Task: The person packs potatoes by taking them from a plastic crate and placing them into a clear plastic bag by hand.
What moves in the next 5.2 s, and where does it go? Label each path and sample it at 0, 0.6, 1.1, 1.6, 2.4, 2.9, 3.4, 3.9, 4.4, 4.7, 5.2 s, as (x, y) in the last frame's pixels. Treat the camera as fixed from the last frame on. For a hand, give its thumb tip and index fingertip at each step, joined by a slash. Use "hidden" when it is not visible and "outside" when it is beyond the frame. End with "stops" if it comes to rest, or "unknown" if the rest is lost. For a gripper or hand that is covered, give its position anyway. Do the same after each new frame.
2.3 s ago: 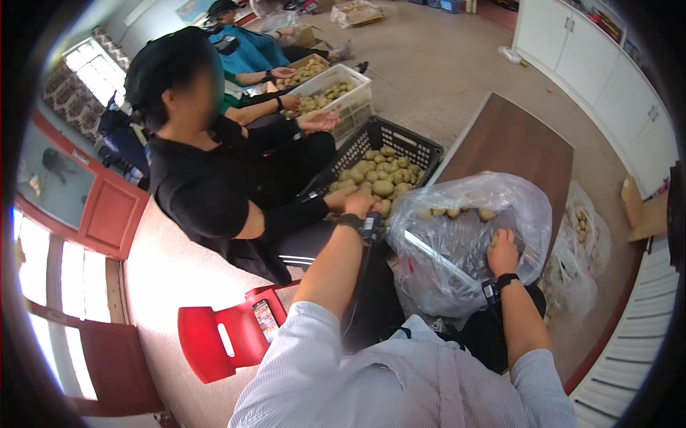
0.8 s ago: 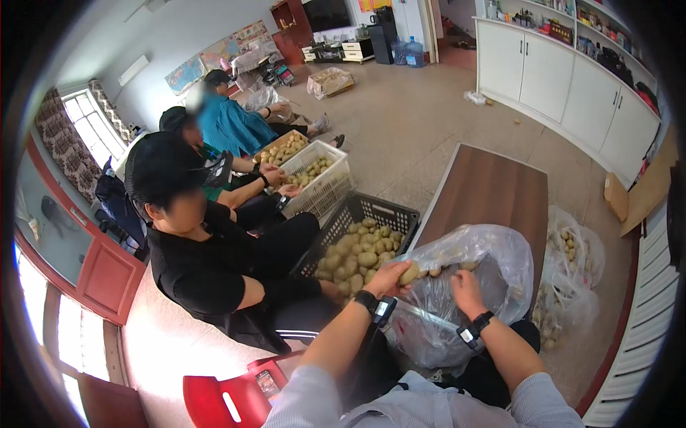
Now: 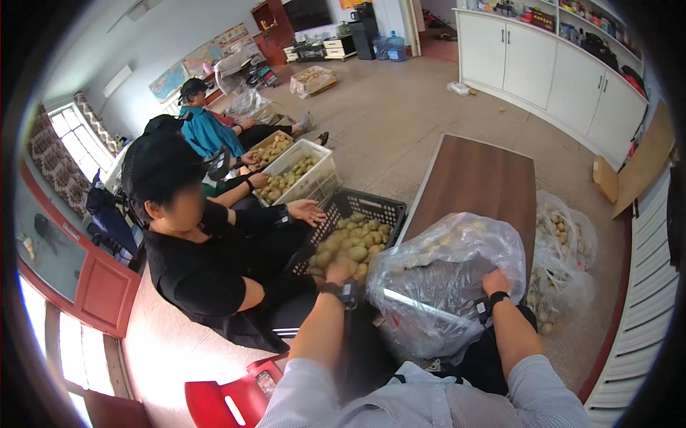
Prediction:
clear plastic bag: (448, 285) (450, 284) (450, 284) (450, 284) (450, 284) (449, 284) (447, 284) (448, 275) (447, 267) stops
yellow-brown potato: hidden (476, 273) (468, 277) (424, 277) (362, 260) hidden hidden hidden hidden hidden hidden
left hand: (354, 274)/(349, 266) (349, 278)/(343, 272) (346, 277)/(340, 276) (392, 259)/(395, 261) (368, 265)/(367, 259) (348, 268)/(347, 271) (360, 264)/(360, 265) (396, 271)/(396, 263) (393, 253)/(390, 245) stops
right hand: (488, 277)/(494, 273) (474, 284)/(477, 274) (462, 282)/(467, 274) (429, 269)/(423, 277) (449, 281)/(451, 283) (493, 288)/(500, 281) (489, 281)/(493, 274) (456, 233)/(461, 227) (455, 228)/(460, 223) (448, 230)/(454, 221) (438, 234)/(445, 224)

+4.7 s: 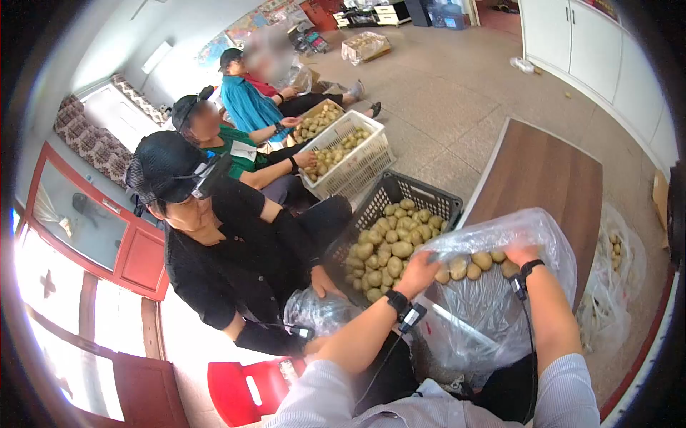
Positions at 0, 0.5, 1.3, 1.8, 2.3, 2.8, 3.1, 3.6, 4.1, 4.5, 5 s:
large oblong potato: (510, 269) (510, 269) (510, 269) (510, 269) (510, 269) (466, 300) (455, 301) (424, 272) (386, 266) stops
left hand: (438, 263)/(435, 254) (440, 263)/(436, 255) (440, 263)/(438, 254) (442, 264)/(441, 254) (439, 267)/(436, 258) (452, 277)/(449, 274) (459, 282)/(458, 285) (419, 253)/(425, 255) (378, 255)/(383, 255) (384, 270)/(376, 267) (379, 271)/(378, 271)
right hand: (505, 241)/(513, 230) (493, 249)/(503, 236) (525, 247)/(531, 242) (527, 252)/(531, 247) (532, 273)/(533, 263) (469, 304)/(470, 283) (454, 298)/(456, 280) (490, 300)/(499, 280) (497, 306)/(501, 285) (497, 312)/(497, 295) (499, 315)/(502, 300)

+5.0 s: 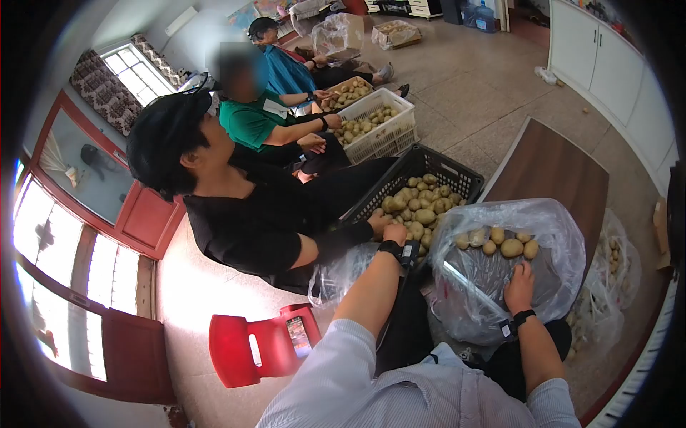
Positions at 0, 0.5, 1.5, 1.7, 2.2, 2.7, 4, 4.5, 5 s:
large oblong potato: (414, 230) (428, 235) (468, 248) (451, 229) (400, 224) hidden hidden hidden hidden
plump yellow potato: hidden hidden hidden hidden hidden hidden (484, 256) (494, 245) (494, 245)
left hand: (403, 234)/(401, 234) (423, 230)/(422, 231) (467, 234)/(466, 241) (445, 220)/(448, 225) (398, 223)/(402, 228) (445, 230)/(444, 230) (438, 232)/(439, 223) (444, 234)/(439, 228) (452, 231)/(448, 229)
right hand: (512, 284)/(517, 269) (515, 278)/(522, 261) (483, 242)/(473, 241) (481, 252)/(484, 244) (490, 254)/(493, 242) (468, 248)/(474, 228) (483, 265)/(484, 250) (484, 267)/(482, 260) (484, 273)/(483, 263)

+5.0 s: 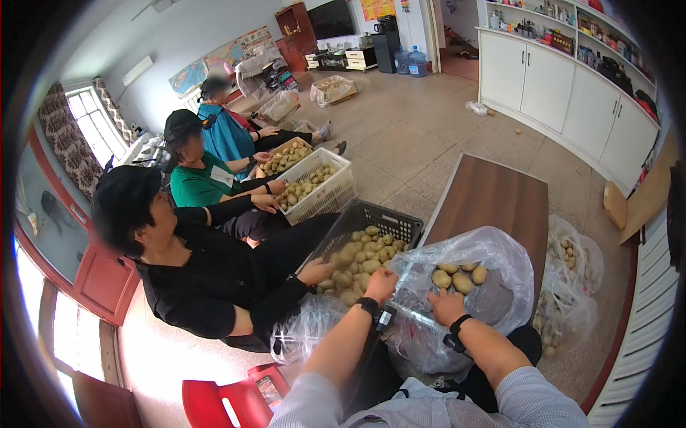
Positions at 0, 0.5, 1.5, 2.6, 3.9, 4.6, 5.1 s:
medium tan potato: hidden (447, 286) (385, 278) hidden hidden hidden hidden
small round potato: (436, 281) (436, 281) (436, 281) (436, 281) (436, 281) (453, 301) (450, 287)
left hand: (397, 275)/(393, 274) (404, 276)/(401, 277) (383, 268)/(387, 275) (537, 359)/(537, 372) (488, 314)/(489, 321) (390, 265)/(393, 271) (396, 270)/(396, 273)
right hand: (437, 306)/(433, 298) (439, 290)/(445, 279) (425, 278)/(423, 285) (527, 222)/(526, 228) (478, 268)/(478, 268) (457, 307)/(451, 299) (445, 294)/(447, 280)

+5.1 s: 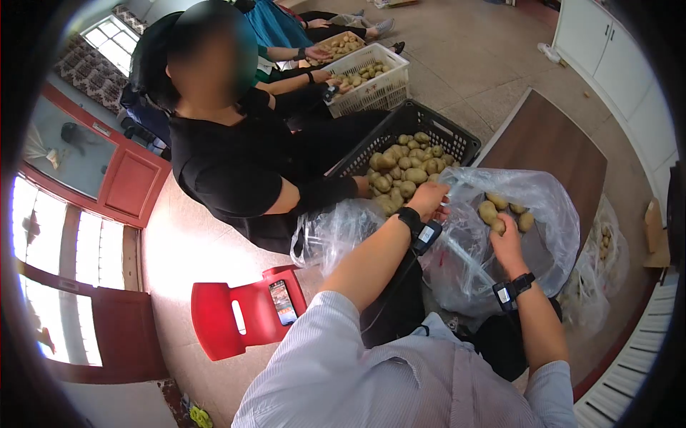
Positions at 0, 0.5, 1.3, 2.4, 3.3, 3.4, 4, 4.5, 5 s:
small round potato: (498, 226) (450, 203) hidden hidden hidden hidden hidden hidden hidden
large oval potato: (506, 221) (506, 221) (501, 227) (493, 236) (433, 186) (423, 183) (400, 187) hidden hidden
plump yellow potato: (488, 212) (488, 212) (488, 212) (488, 212) (488, 212) (488, 212) (486, 215) (496, 237) (492, 243)
left hand: (448, 187)/(446, 191) (453, 186)/(453, 195) (401, 176)/(405, 179) (400, 178)/(405, 180) (431, 172)/(437, 180) (421, 174)/(425, 176) (409, 181)/(406, 185) (400, 194)/(392, 193) (419, 182)/(420, 182)
right hand: (492, 232)/(498, 216) (464, 218)/(470, 200) (503, 239)/(505, 220) (495, 238)/(497, 237) (492, 212)/(500, 203) (495, 214)/(504, 200) (486, 225)/(492, 207) (497, 248)/(505, 228) (499, 254)/(499, 239)

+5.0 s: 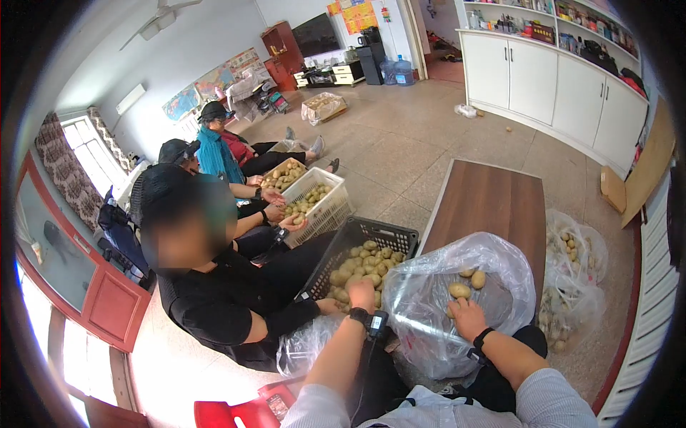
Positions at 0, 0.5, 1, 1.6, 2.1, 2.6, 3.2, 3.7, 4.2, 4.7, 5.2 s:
plump yellow potato: (451, 310) (443, 302) (414, 298) hidden hidden hidden hidden hidden hidden hidden hidden
long yellow potato: (460, 290) (460, 290) (460, 290) (457, 293) (459, 307) (434, 301) (396, 287) hidden hidden hidden hidden
small brownish potato: (467, 273) (467, 273) (467, 273) (467, 273) (467, 273) (467, 273) (467, 273) (463, 276) (458, 279) (461, 285) (452, 300)
left hand: (370, 286)/(371, 286) (403, 284)/(402, 288) (413, 284)/(418, 292) (369, 282)/(372, 283) (361, 300)/(355, 293) (377, 282)/(378, 286) (391, 277)/(397, 284) (362, 294)/(357, 295) (356, 298)/(354, 297) (363, 296)/(359, 297) (376, 282)/(379, 284)
right hand: (457, 316)/(453, 305) (442, 298)/(440, 304) (422, 286)/(421, 291) (458, 304)/(454, 294) (455, 316)/(458, 300) (434, 302)/(434, 299) (427, 293)/(430, 295) (457, 287)/(461, 268) (458, 281)/(461, 266) (459, 298)/(460, 284) (448, 304)/(454, 298)

